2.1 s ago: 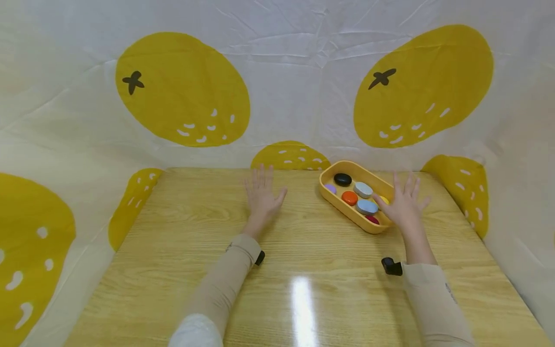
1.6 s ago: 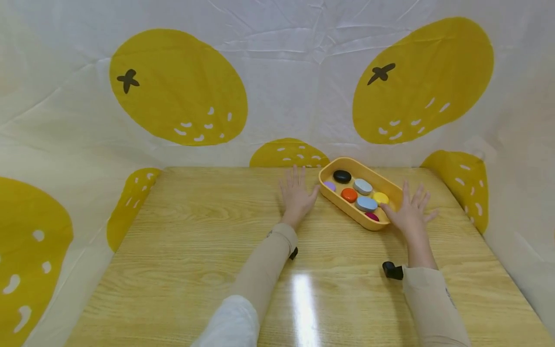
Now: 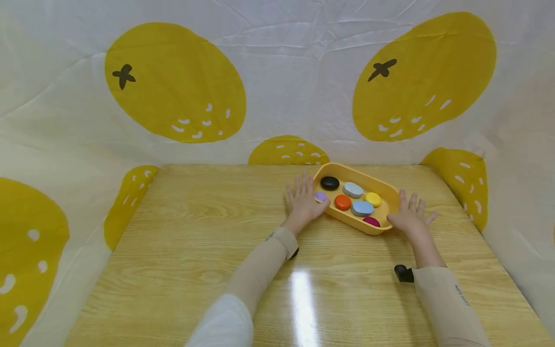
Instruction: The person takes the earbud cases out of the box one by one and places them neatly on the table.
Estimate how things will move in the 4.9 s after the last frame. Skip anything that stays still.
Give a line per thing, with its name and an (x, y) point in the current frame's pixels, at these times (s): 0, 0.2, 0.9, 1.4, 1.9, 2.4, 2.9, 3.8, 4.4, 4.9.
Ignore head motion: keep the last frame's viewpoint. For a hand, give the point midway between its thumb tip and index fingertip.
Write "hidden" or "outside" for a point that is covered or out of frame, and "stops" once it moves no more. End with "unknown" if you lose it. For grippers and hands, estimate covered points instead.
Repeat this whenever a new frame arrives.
yellow-orange plastic tray: (356, 199) (353, 202) (352, 205) (351, 205) (351, 208) (349, 217) (353, 233) (357, 249) stops
black earbud case: (330, 183) (325, 187) (323, 192) (323, 191) (320, 195) (314, 211) (315, 226) (317, 240) (323, 239) (324, 237)
orange earbud case: (343, 202) (341, 206) (339, 210) (340, 210) (339, 214) (338, 226) (341, 242) (344, 258) stops
lavender earbud case: (320, 198) (318, 204) (319, 208) (318, 208) (317, 212) (317, 233) (321, 251) (322, 269) stops
pale gray-green earbud case: (353, 190) (350, 193) (347, 195) (348, 195) (345, 197) (337, 207) (341, 221) (344, 235) stops
light blue earbud case: (362, 207) (361, 211) (360, 214) (361, 213) (360, 216) (358, 223) (363, 238) (368, 255) stops
left hand: (320, 188) (318, 195) (314, 192) (313, 184) (309, 189) (304, 210) (306, 228) unknown
right hand: (399, 203) (397, 204) (394, 205) (395, 211) (396, 211) (388, 210) (393, 223) (401, 242) stops

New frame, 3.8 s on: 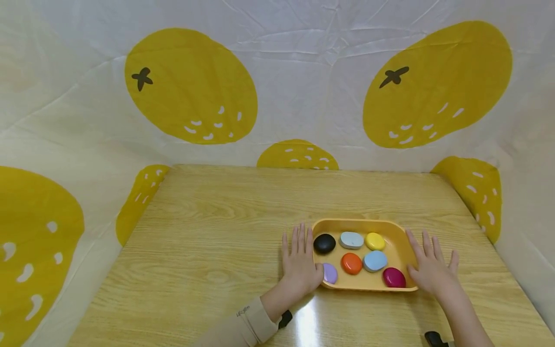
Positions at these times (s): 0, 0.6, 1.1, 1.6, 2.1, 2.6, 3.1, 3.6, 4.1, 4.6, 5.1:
black earbud case: (324, 244) (330, 243) (331, 242) (331, 240) (332, 236) (308, 214) (293, 228) stops

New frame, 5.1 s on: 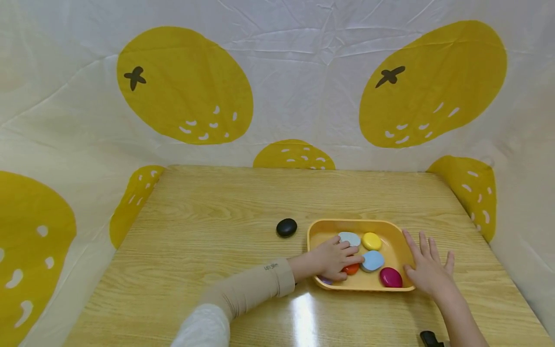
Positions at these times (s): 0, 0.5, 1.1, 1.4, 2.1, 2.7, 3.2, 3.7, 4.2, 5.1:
orange earbud case: (350, 267) (351, 267) (342, 237) (313, 219) (268, 222) (266, 224) stops
lavender earbud case: (327, 280) (327, 280) (327, 280) (327, 280) (327, 280) (327, 280) (327, 280) (327, 280) (327, 280) (330, 267)
left hand: (358, 271) (358, 273) (347, 242) (317, 222) (271, 223) (269, 227) (290, 220) (334, 260) (338, 275) (341, 273)

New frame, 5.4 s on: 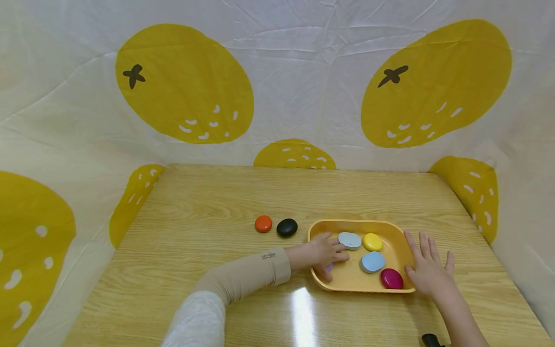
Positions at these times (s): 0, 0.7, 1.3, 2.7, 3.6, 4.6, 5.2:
lavender earbud case: (329, 267) (323, 245) (317, 225) (246, 223) (241, 222) stops
left hand: (341, 273) (338, 269) (321, 227) (248, 222) (328, 225) (360, 250) (360, 252)

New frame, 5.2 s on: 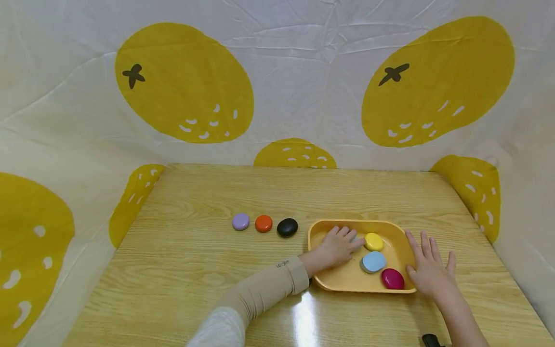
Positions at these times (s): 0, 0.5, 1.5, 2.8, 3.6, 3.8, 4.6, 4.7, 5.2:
pale gray-green earbud case: (355, 242) (348, 238) (253, 216) (220, 221) stops
left hand: (361, 251) (355, 244) (259, 216) (225, 223) (287, 225) (312, 230) (370, 251) (373, 254) (382, 269)

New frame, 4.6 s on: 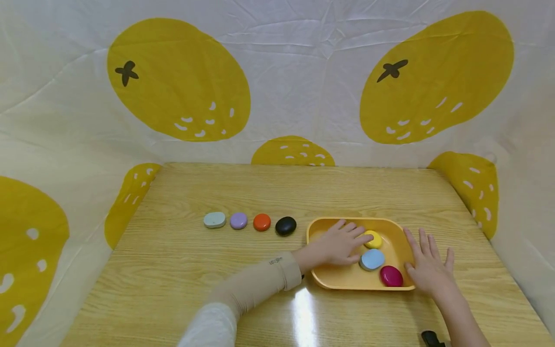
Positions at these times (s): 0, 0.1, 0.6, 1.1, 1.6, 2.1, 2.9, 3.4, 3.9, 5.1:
light blue earbud case: (372, 259) (372, 259) (374, 261) (374, 260) (374, 258) (357, 240) (293, 237) (290, 251) (287, 252) (285, 248)
left hand: (369, 249) (371, 252) (381, 267) (382, 271) (381, 271) (362, 252) (298, 248) (293, 260) (294, 258) (380, 264)

